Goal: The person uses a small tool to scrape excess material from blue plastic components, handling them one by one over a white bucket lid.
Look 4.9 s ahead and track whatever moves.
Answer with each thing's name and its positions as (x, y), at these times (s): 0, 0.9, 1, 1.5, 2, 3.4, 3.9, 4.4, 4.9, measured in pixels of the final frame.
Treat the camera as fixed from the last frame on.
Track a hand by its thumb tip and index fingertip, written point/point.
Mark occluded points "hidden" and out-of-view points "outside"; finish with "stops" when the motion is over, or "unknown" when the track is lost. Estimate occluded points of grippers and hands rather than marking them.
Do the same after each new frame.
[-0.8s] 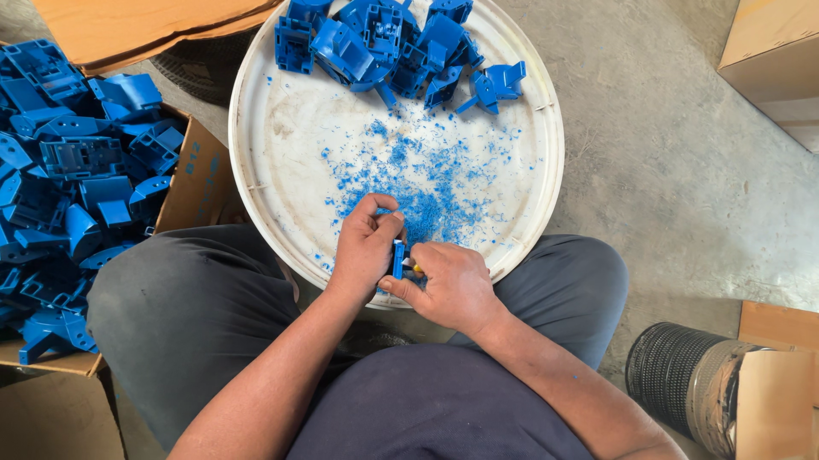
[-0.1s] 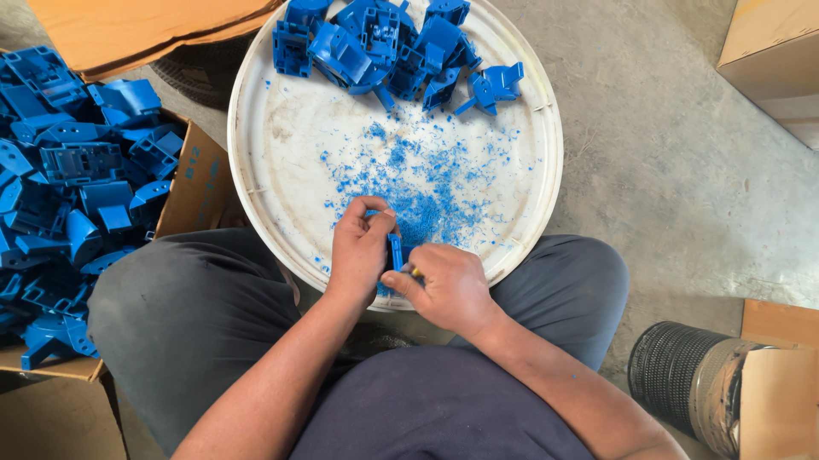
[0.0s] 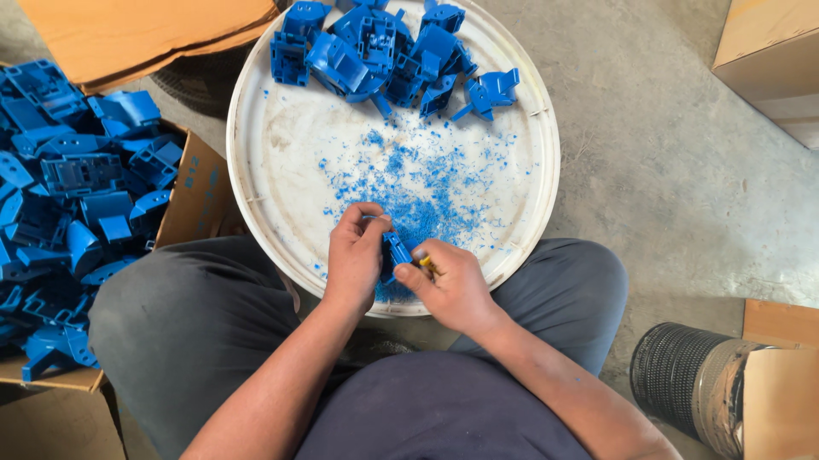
blue plastic component: (394, 253) (403, 255) (403, 256) (403, 261) (406, 259) (410, 243) (411, 248) (407, 249) (397, 253)
small yellow-handled scraping tool: (425, 263) (428, 246) (430, 246) (427, 257) (423, 264) (434, 246) (435, 252) (432, 259) (419, 261)
left hand: (385, 218)/(386, 215) (391, 216)/(395, 240) (391, 216)/(394, 242) (398, 220)/(398, 249) (399, 219)/(400, 250) (405, 235)/(401, 238) (406, 239)/(401, 241) (412, 234)/(403, 237) (386, 206)/(388, 232)
right hand: (396, 271)/(418, 272) (393, 289)/(432, 253) (391, 289)/(432, 253) (390, 298)/(431, 265) (386, 294)/(433, 273) (399, 265)/(437, 261) (402, 262)/(438, 264) (408, 257)/(430, 266) (426, 255)/(420, 261)

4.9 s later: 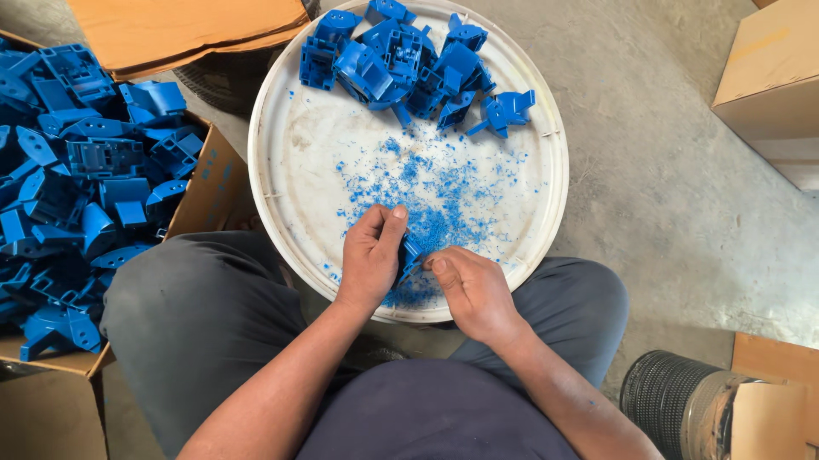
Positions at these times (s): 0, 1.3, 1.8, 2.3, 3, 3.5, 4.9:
small yellow-handled scraping tool: (429, 266) (428, 268) (444, 247) (451, 259) (439, 263) (442, 260) (434, 271)
left hand: (401, 210)/(399, 236) (415, 217)/(398, 245) (400, 206)/(399, 236) (423, 221)/(414, 244) stops
right hand: (438, 261)/(428, 266) (420, 275)/(423, 258) (446, 251)/(436, 239) (423, 277)/(438, 252) (404, 298)/(438, 265) (401, 305)/(437, 264) (400, 298)/(435, 277)

